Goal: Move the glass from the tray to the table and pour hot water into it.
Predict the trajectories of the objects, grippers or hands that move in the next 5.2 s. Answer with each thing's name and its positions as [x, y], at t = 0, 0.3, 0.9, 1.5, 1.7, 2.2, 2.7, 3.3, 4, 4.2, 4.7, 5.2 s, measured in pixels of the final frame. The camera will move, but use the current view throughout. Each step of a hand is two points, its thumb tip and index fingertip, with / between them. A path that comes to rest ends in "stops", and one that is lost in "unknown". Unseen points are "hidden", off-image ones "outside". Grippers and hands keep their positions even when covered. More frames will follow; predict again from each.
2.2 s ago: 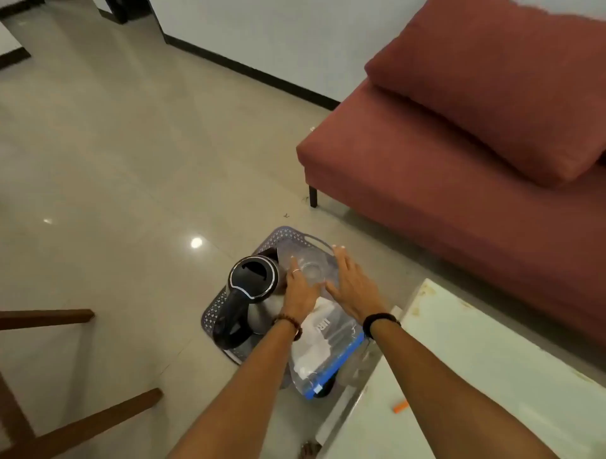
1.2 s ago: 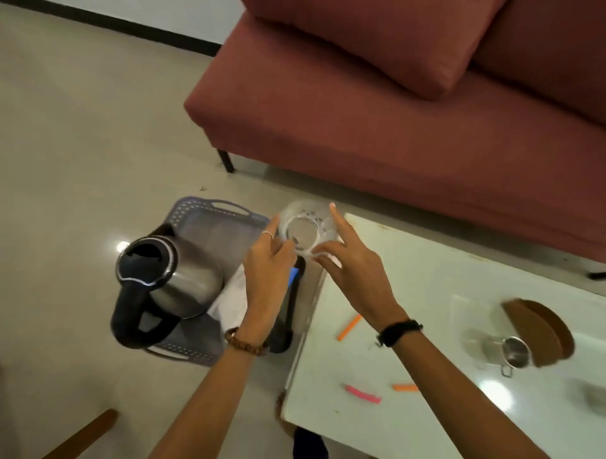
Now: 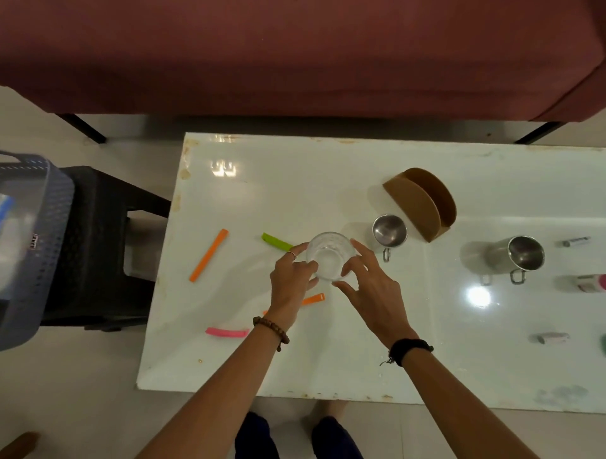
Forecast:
steel electric kettle: outside outside outside outside outside outside [317, 257] [410, 322] [404, 309] [409, 303] [416, 310] [423, 317]
left hand: [312, 266]/[310, 244] [295, 278]/[292, 266] outside outside outside outside [231, 296]/[238, 291] [345, 272]/[311, 231] [345, 272]/[314, 234] [340, 276]/[312, 234] [344, 273]/[313, 233] [345, 280]/[316, 232]
right hand: [333, 284]/[346, 274] [319, 289]/[331, 265] outside outside outside outside [335, 407]/[366, 434] [448, 366]/[469, 388] [406, 314]/[429, 340] [405, 308]/[425, 332] [406, 311]/[432, 336] [413, 318]/[439, 348]

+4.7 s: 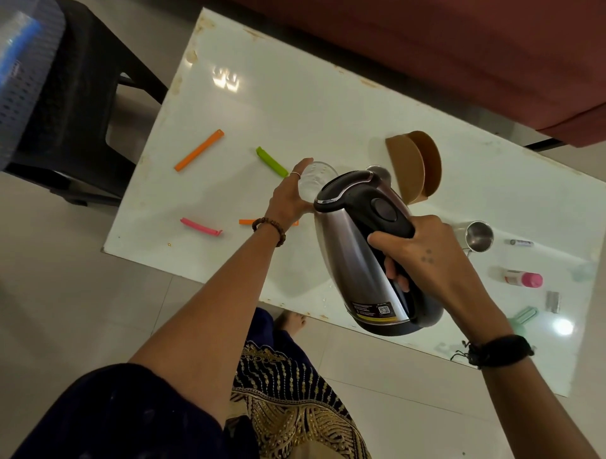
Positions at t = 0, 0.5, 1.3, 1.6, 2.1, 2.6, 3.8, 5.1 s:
steel electric kettle: [375, 251] [375, 261] [373, 259] [377, 259] [384, 260] [383, 261] [378, 260] [374, 260]
right hand: [371, 234]/[385, 256] [375, 243]/[386, 267] [365, 235]/[376, 255] [369, 235]/[379, 256] [375, 234]/[389, 257] [373, 233]/[388, 255] [366, 226]/[380, 249] [361, 221]/[375, 245]

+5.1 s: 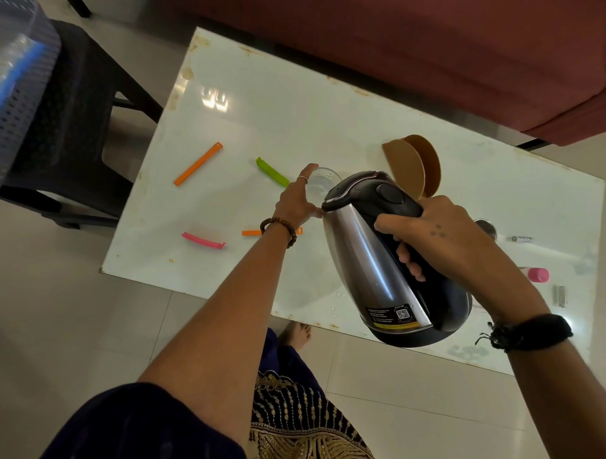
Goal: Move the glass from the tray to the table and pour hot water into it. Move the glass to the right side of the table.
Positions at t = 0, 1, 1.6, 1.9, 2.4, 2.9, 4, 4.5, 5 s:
clear drinking glass: [322, 185] [322, 185] [322, 185] [322, 185] [322, 185] [322, 185] [322, 185] [311, 197] [403, 188]
steel electric kettle: [393, 258] [161, 245] outside outside outside outside hidden hidden hidden
left hand: [321, 214]/[315, 165] [127, 211]/[135, 206] outside outside outside outside [285, 219]/[283, 190] [317, 218]/[317, 168] [420, 216]/[437, 157]
right hand: [375, 219]/[393, 242] [127, 300]/[151, 305] outside outside outside outside [328, 225]/[340, 216] [311, 217]/[331, 179] [410, 212]/[442, 166]

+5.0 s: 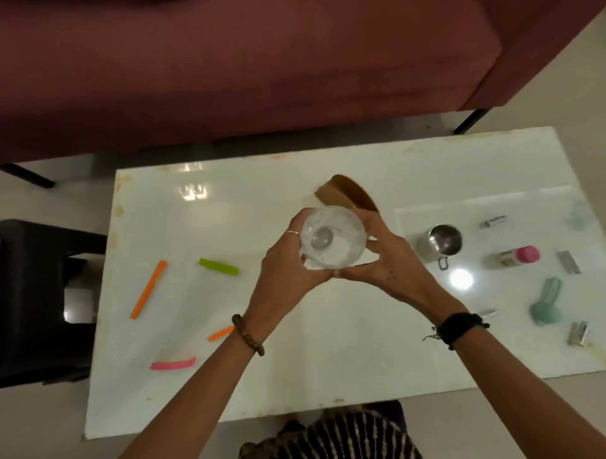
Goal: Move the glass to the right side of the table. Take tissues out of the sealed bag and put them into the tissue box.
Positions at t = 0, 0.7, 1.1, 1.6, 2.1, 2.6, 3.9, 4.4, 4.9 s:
clear drinking glass: [332, 238] [415, 184] [410, 185] [412, 185] [407, 189] stops
left hand: [343, 271]/[327, 213] [435, 201]/[406, 166] [423, 201]/[395, 166] [423, 200]/[398, 164] [416, 207]/[406, 183] [154, 323]/[159, 313] outside outside outside
right hand: [330, 273]/[340, 216] [425, 201]/[434, 163] [419, 200]/[426, 164] [417, 204]/[423, 167] [424, 204]/[427, 173] [166, 313]/[148, 308] outside outside outside

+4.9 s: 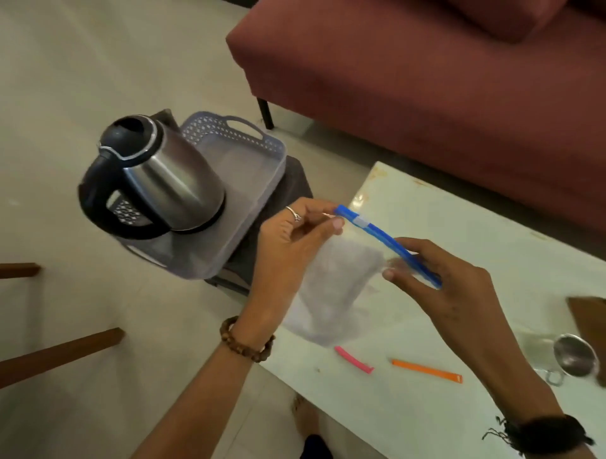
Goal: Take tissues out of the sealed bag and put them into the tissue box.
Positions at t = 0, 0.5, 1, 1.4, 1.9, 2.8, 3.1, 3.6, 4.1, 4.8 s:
clear zip bag with blue seal: [343, 279] [495, 382] [496, 368] [505, 355] [490, 357] [511, 329] [499, 341] [404, 317] [403, 353] [382, 336]
white tissues: hidden hidden hidden hidden hidden [536, 380] [577, 402] [544, 369] [600, 396] [549, 413]
left hand: [340, 224]/[344, 213] [507, 324]/[534, 336] [471, 315]/[488, 320] [529, 351]/[528, 343] [508, 357]/[514, 349] [459, 333]/[447, 319] [442, 331]/[453, 337] [379, 311]/[368, 297] [447, 327]/[433, 311] [541, 367]/[539, 334]
right hand: [380, 269]/[380, 245] [540, 342]/[542, 345] [594, 358]/outside [542, 352]/[545, 364] [526, 369]/[550, 384] [553, 353]/[541, 360] [575, 365]/[583, 373] [580, 391]/[574, 386] outside [591, 394]/[570, 386]

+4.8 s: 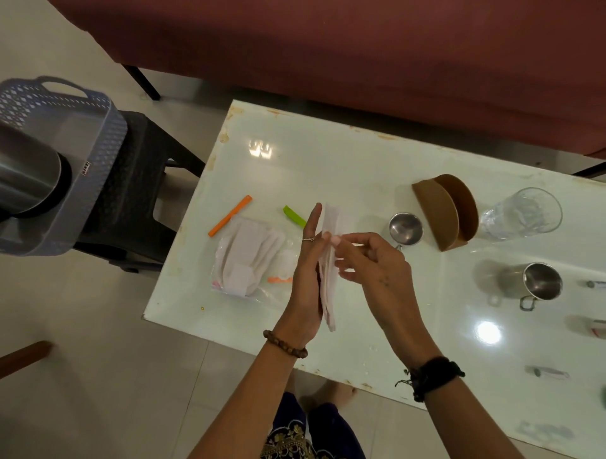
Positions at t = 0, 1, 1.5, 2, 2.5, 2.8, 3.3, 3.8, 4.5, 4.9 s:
white tissues: [329, 265] [344, 264] [353, 259] [325, 254] [349, 253] [366, 254] [437, 244] [453, 221] [453, 208] [464, 207]
left hand: [325, 231]/[328, 206] [308, 241]/[325, 240] [279, 234]/[329, 227] [287, 220]/[331, 208] [338, 225]/[348, 198] [350, 221]/[363, 206] [418, 209]/[412, 201] [439, 198]/[426, 186] [444, 171]/[430, 173] [455, 201]/[436, 190]
right hand: [336, 233]/[337, 237] [380, 244]/[375, 230] [395, 244]/[390, 229] [340, 302]/[336, 269] [393, 249]/[394, 234] [408, 273]/[403, 264] [486, 268]/[490, 263] [500, 244]/[505, 241] [473, 237]/[473, 240] [489, 228]/[489, 217]

